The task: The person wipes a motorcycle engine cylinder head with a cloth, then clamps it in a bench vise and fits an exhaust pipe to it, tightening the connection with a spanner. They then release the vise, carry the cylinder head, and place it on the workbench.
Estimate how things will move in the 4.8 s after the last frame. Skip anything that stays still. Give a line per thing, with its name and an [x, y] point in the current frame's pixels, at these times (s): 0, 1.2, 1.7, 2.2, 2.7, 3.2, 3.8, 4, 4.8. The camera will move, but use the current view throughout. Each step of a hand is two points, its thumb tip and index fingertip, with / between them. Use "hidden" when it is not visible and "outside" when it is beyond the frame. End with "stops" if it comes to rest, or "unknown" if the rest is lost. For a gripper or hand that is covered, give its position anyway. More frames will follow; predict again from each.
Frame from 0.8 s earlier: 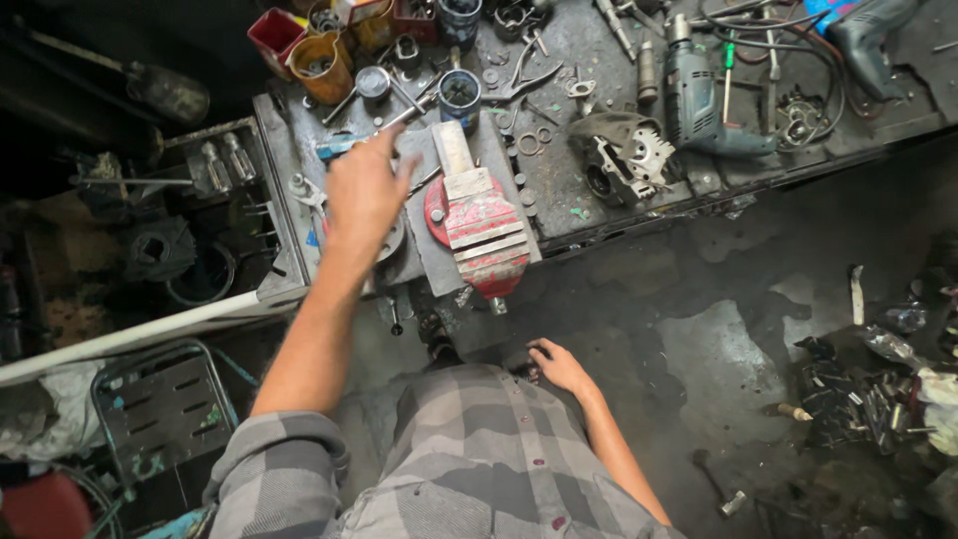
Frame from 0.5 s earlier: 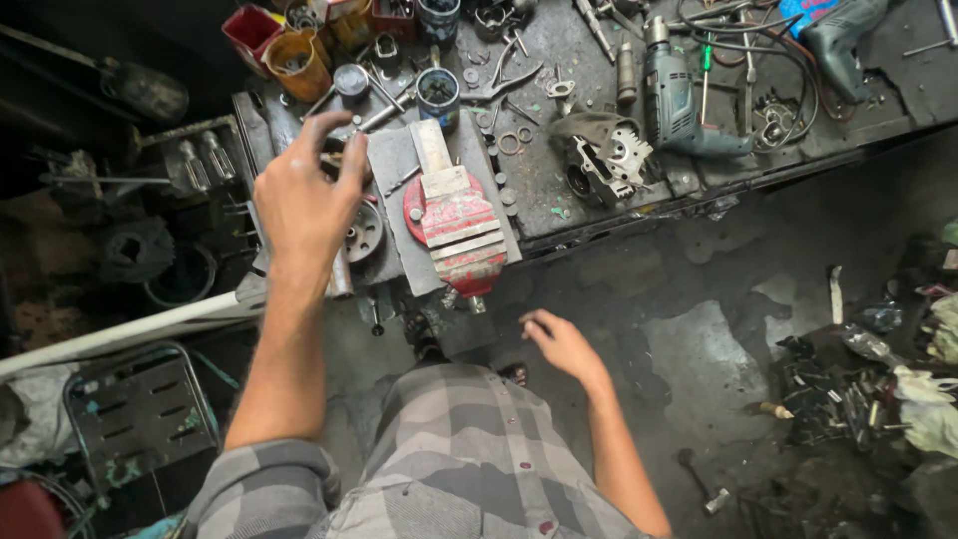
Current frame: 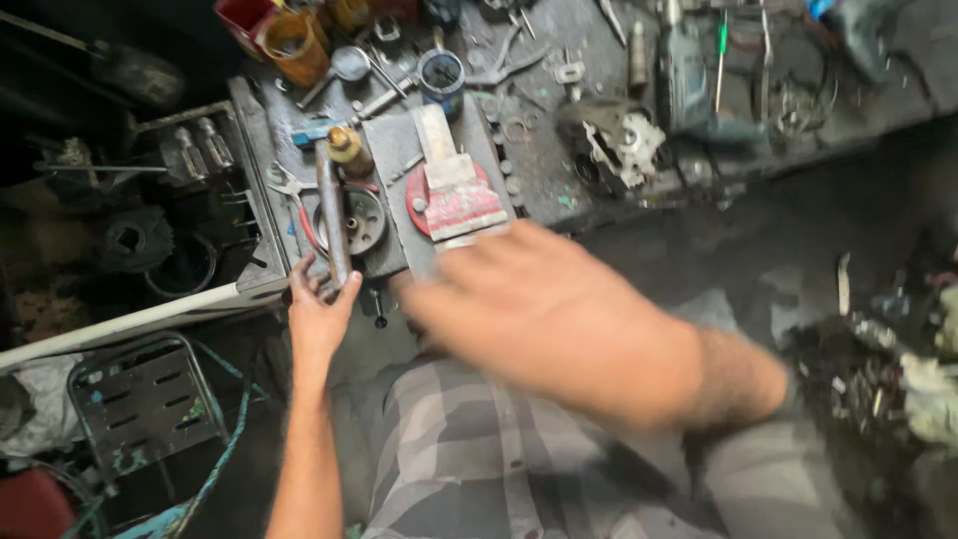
hammer with blue head and dark handle: [331, 202] [294, 174] stops
dirty gray-olive cloth: [593, 115] [593, 115] [593, 115] [593, 115] [593, 115] [593, 115] [647, 84] [753, 124] [744, 352]
left hand: [354, 276]/[307, 254] [276, 238]/[262, 203] [255, 234]/[236, 217] [458, 351]/[463, 328] [533, 358]/[556, 340] [609, 202]/[611, 183] [710, 38]/[682, 35] [804, 112]/[793, 109] [657, 300]/[656, 281]
right hand: [453, 345]/[422, 298] [517, 350]/[505, 336] [514, 338]/[521, 331] [517, 322]/[520, 328] [589, 394]/[623, 405] [594, 417]/[588, 419] [718, 381]/[703, 378] [744, 352]/[728, 338] [770, 360]/[746, 334]

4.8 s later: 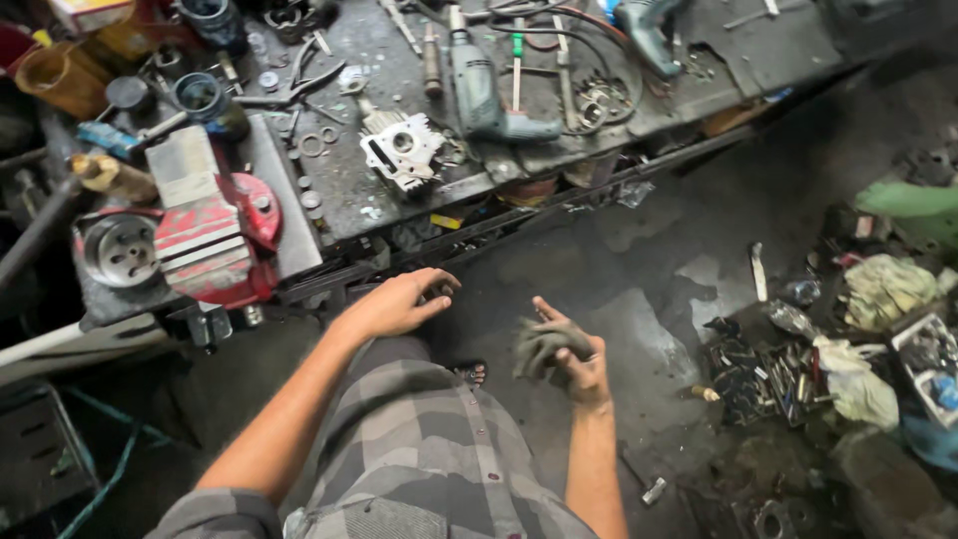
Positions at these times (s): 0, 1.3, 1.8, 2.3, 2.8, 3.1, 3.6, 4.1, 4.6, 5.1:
dirty gray-olive cloth: [545, 347] [464, 172] [431, 225] [409, 186] [446, 165] [437, 154] [446, 147] [440, 148] [454, 181] [433, 202]
left hand: [450, 303]/[457, 284] [434, 227]/[367, 176] [417, 225]/[335, 171] [417, 225]/[339, 157] [417, 225]/[345, 155] [420, 225]/[359, 158] [427, 226]/[372, 156] [423, 229]/[373, 158] stops
right hand: [555, 353]/[539, 328] [487, 182]/[454, 172] [468, 226]/[424, 215] [437, 204]/[401, 175] [467, 197]/[426, 169] [461, 183]/[427, 159] [469, 182]/[432, 144] [458, 179]/[426, 141] [477, 204]/[442, 175] [465, 225]/[423, 193]

